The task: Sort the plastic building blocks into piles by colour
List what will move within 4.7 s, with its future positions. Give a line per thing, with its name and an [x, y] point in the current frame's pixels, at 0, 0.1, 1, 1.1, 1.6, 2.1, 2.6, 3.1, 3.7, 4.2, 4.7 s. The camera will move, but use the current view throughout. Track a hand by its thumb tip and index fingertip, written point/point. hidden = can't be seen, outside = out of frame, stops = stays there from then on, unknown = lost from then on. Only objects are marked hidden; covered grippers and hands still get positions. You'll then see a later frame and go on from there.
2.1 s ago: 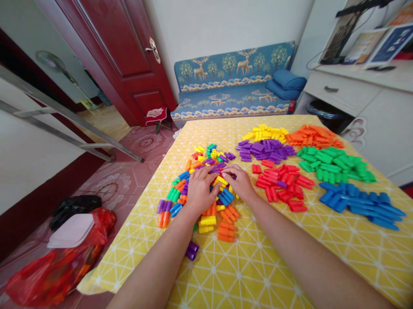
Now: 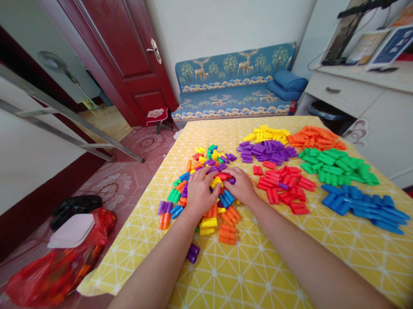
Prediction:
red plastic block: [225, 177] [227, 178] [224, 178] [224, 178] [246, 174] [289, 166] [291, 169] [289, 169] hidden hidden hidden
small purple plastic block: [283, 186] [283, 186] [283, 186] [283, 186] [283, 186] [283, 186] [283, 186] [286, 185] [295, 171] [259, 184] [239, 186]
right hand: [225, 181]/[220, 172] [223, 181]/[221, 174] [223, 180]/[220, 176] [222, 181]/[220, 176] [244, 176]/[241, 171] [286, 166]/[286, 164] [287, 172]/[287, 172] [287, 187]/[290, 187] [292, 173]/[303, 178] [262, 185]/[261, 186] [240, 188]/[234, 186]

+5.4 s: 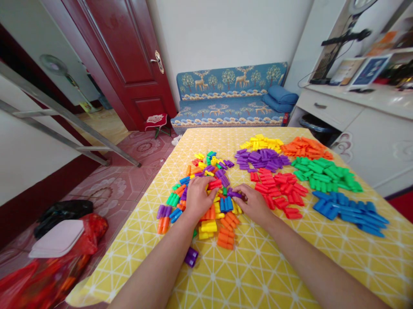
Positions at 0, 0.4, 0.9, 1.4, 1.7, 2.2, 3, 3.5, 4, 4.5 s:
small purple plastic block: [239, 195] [238, 194] [238, 194] [237, 194] [238, 194] [237, 193] [238, 194] [239, 192] [241, 189] [271, 152]
purple plastic block: [234, 194] [234, 194] [234, 194] [234, 194] [234, 194] [233, 193] [233, 194] [235, 192] [237, 188] [267, 153]
right hand: [235, 197]/[232, 193] [235, 196]/[231, 193] [235, 197]/[228, 194] [234, 197]/[229, 193] [234, 197]/[230, 193] [234, 197]/[230, 193] [234, 197]/[230, 193] [236, 194]/[232, 191] [239, 191]/[235, 187] [267, 154]/[267, 151]

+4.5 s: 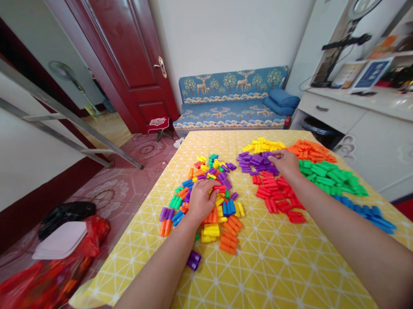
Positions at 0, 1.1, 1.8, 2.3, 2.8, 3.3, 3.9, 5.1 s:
bunch of purple plastic blocks: [226, 182] [230, 190] [234, 186] stops
right hand: [269, 158]/[270, 154] [225, 194]/[220, 183] [229, 190]/[227, 183] [227, 194]/[225, 184] stops

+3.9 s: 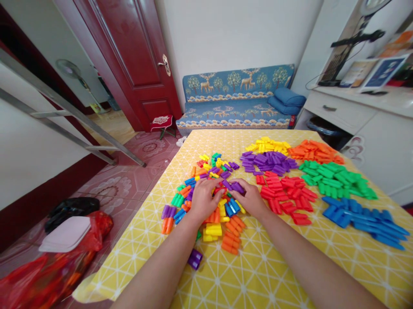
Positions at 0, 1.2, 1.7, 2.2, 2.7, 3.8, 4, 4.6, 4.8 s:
bunch of purple plastic blocks: [236, 186] [236, 188] [236, 187] [237, 186] [234, 188] [235, 186] [230, 186] [277, 155] [273, 158]
left hand: [224, 190]/[225, 180] [223, 190]/[224, 182] [223, 190]/[224, 182] [223, 190]/[224, 181] [224, 192]/[224, 181] [219, 187]/[218, 181] [214, 190]/[221, 182] stops
right hand: [231, 192]/[229, 183] [231, 193]/[229, 185] [232, 192]/[229, 186] [234, 191]/[231, 180] [231, 193]/[228, 182] [236, 187]/[230, 177] [232, 189]/[228, 179] [275, 152]/[278, 150] [274, 153]/[278, 150]

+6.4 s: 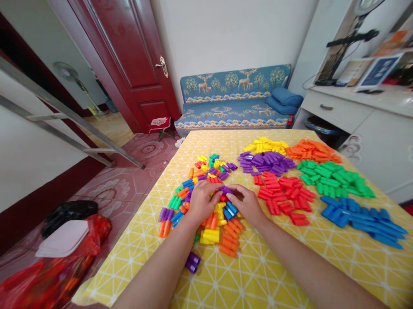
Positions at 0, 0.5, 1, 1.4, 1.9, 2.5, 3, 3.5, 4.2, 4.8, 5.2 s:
purple plastic block: [226, 190] [226, 189] [229, 188] [257, 162] [264, 164] hidden hidden hidden hidden hidden hidden
purple plastic block: [232, 167] [232, 167] [232, 167] [232, 167] [232, 167] [231, 171] [229, 175] [230, 177] stops
purple plastic block: hidden hidden hidden [223, 175] [223, 175] [223, 175] [223, 175] [222, 176] [224, 195] [229, 186] hidden
right hand: [228, 195]/[225, 190] [228, 193]/[225, 188] [232, 191]/[230, 185] [254, 164]/[254, 161] [262, 166]/[260, 163] [221, 178]/[222, 161] [231, 180]/[226, 176] [227, 180]/[222, 170] [222, 200]/[222, 188] [232, 187]/[231, 182] [223, 197]/[220, 187]

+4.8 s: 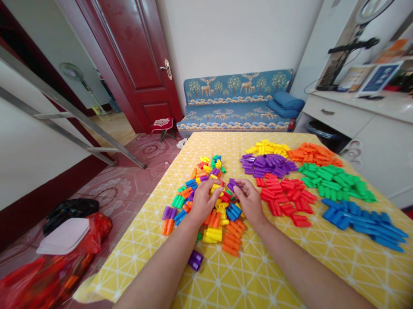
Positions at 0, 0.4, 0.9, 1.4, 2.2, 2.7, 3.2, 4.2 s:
right hand: [235, 187]/[234, 182] [226, 196]/[223, 187] [227, 194]/[225, 190] [227, 192]/[226, 191] [229, 191]/[228, 191] [228, 192]/[227, 192] [228, 192]/[228, 192] [228, 192]/[226, 188]

